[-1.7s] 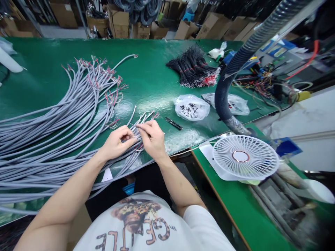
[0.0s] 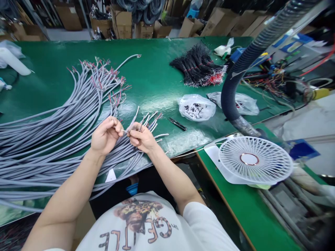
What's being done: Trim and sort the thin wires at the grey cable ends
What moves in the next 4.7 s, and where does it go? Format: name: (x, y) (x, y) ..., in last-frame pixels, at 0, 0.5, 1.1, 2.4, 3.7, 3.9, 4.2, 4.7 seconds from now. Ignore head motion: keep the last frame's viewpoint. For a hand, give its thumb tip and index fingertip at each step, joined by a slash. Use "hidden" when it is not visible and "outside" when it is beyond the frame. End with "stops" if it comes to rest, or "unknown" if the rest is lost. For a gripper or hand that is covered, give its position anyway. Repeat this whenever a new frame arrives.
grey cable with thin wire ends: (125, 131) (122, 129) (124, 132) (133, 138) (137, 137) (139, 139) (138, 138) (139, 143)
left hand: (116, 121)/(115, 125) (110, 118)/(109, 124) (115, 121)/(120, 125) (132, 140)/(134, 138) (137, 138)/(139, 139) (138, 138)/(139, 141) (138, 138)/(138, 142) (139, 142)/(138, 143)
right hand: (130, 132)/(130, 131) (143, 134)/(143, 132) (131, 136)/(126, 138) (147, 138)/(140, 136) (143, 136)/(136, 134) (147, 132)/(143, 130) (149, 129)/(146, 126) (149, 138)/(141, 133)

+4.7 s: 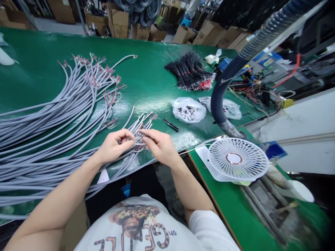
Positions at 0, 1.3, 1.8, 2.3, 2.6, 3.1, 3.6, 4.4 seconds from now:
grey cable with thin wire ends: (135, 142) (126, 134) (123, 133) (114, 130) (121, 128) (122, 132) (122, 132) (129, 127)
left hand: (134, 142)/(134, 142) (124, 130)/(124, 133) (120, 125)/(119, 129) (114, 119)/(113, 123) (115, 118)/(113, 123) (121, 135)/(121, 121) (126, 129)/(122, 127) (134, 121)/(130, 124)
right hand: (145, 137)/(137, 132) (137, 128)/(136, 132) (144, 128)/(143, 128) (161, 110)/(161, 111) (134, 130)/(132, 123) (129, 135)/(134, 144) (131, 145)/(136, 152) (164, 124)/(162, 119)

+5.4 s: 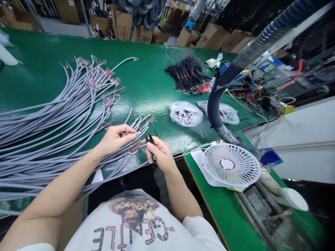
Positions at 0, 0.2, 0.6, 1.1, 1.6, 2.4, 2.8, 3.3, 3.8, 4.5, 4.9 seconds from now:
grey cable with thin wire ends: (134, 135) (135, 136) (136, 136) (136, 137) (135, 136) (136, 135) (135, 135) (135, 138) (134, 142) (136, 136) (134, 137)
small black snips: (152, 146) (149, 148) (148, 148) (148, 149) (147, 148) (146, 147) (145, 147) (167, 133) (143, 145) (149, 138) (147, 142)
left hand: (136, 136)/(135, 136) (137, 136)/(136, 137) (137, 136)/(136, 140) (137, 138)/(137, 141) (137, 136)/(135, 144) (138, 137)/(138, 141) (137, 136)/(137, 140) (138, 138)/(136, 144) (138, 144)/(135, 150) (136, 134)/(135, 138) (136, 138)/(136, 141)
right hand: (148, 143)/(142, 143) (144, 143)/(138, 144) (143, 145)/(137, 145) (143, 145)/(137, 146) (142, 145)/(137, 146) (142, 145)/(136, 146) (141, 144)/(136, 145) (160, 130)/(158, 128) (145, 146)/(142, 147) (137, 138)/(138, 142) (146, 139)/(138, 137)

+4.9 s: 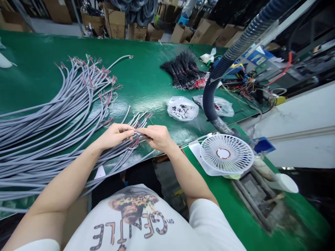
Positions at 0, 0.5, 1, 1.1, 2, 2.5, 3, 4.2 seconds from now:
grey cable with thin wire ends: (133, 132) (135, 135) (132, 134) (132, 131) (123, 131) (118, 135) (118, 139) (115, 135)
small black snips: (147, 136) (149, 123) (150, 122) (150, 123) (147, 128) (146, 131) (134, 129) (139, 135)
left hand: (136, 132)/(136, 136) (136, 139)/(138, 138) (134, 137)/(134, 134) (131, 136)/(133, 130) (125, 132)/(124, 132) (120, 133)/(119, 135) (118, 139)/(119, 141) (116, 133)/(110, 130)
right hand: (145, 134)/(137, 132) (137, 131)/(140, 131) (137, 124)/(138, 126) (138, 124)/(139, 126) (136, 126)/(136, 130) (135, 134)/(134, 137) (123, 130)/(125, 131) (127, 135)/(127, 138)

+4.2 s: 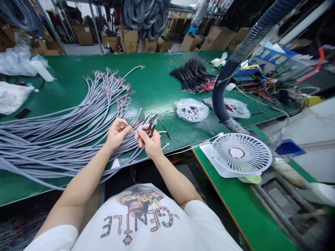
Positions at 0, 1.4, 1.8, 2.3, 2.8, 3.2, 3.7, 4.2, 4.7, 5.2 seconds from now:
grey cable with thin wire ends: (130, 129) (135, 132) (133, 131) (131, 126) (132, 126) (131, 126) (132, 126) (132, 127) (135, 128) (138, 131)
small black snips: (151, 129) (146, 119) (140, 140) (153, 130) (149, 130) (138, 129) (137, 128) (137, 128) (145, 130) (158, 125)
left hand: (131, 128)/(126, 126) (138, 136)/(138, 135) (136, 129)/(135, 130) (132, 125)/(130, 126) (133, 126)/(131, 126) (132, 125)/(129, 126) (132, 126)/(130, 127) (133, 126)/(130, 128) (136, 129)/(133, 130) (140, 133)/(139, 133)
right hand: (141, 128)/(140, 131) (137, 120)/(138, 126) (138, 138)/(131, 135) (146, 131)/(145, 126) (143, 131)/(143, 122) (136, 133)/(136, 124) (136, 131)/(137, 125) (137, 131)/(137, 128) (134, 131)/(137, 126) (151, 124)/(151, 124)

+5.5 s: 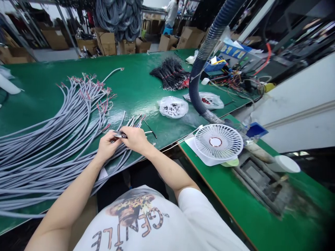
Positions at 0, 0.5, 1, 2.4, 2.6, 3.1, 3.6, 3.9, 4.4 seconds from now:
grey cable with thin wire ends: (116, 137) (120, 137) (125, 141) (118, 134) (118, 134) (116, 134) (115, 134) (114, 140) (114, 141)
small black snips: (122, 135) (129, 131) (184, 103) (135, 130) (135, 130) (132, 131) (131, 130) (130, 131) (129, 138)
left hand: (123, 140)/(122, 139) (124, 139)/(125, 138) (127, 139)/(128, 137) (122, 135)/(121, 132) (121, 134)/(119, 133) (117, 134)/(115, 135) (116, 134)/(113, 135) (113, 140)/(113, 140) (116, 145)/(110, 144)
right hand: (120, 137)/(119, 135) (124, 131)/(127, 132) (179, 105)/(180, 101) (122, 131)/(122, 132) (122, 130)/(123, 132) (119, 131)/(120, 132) (118, 131)/(119, 132) (118, 132)/(118, 135) (116, 138)/(116, 139)

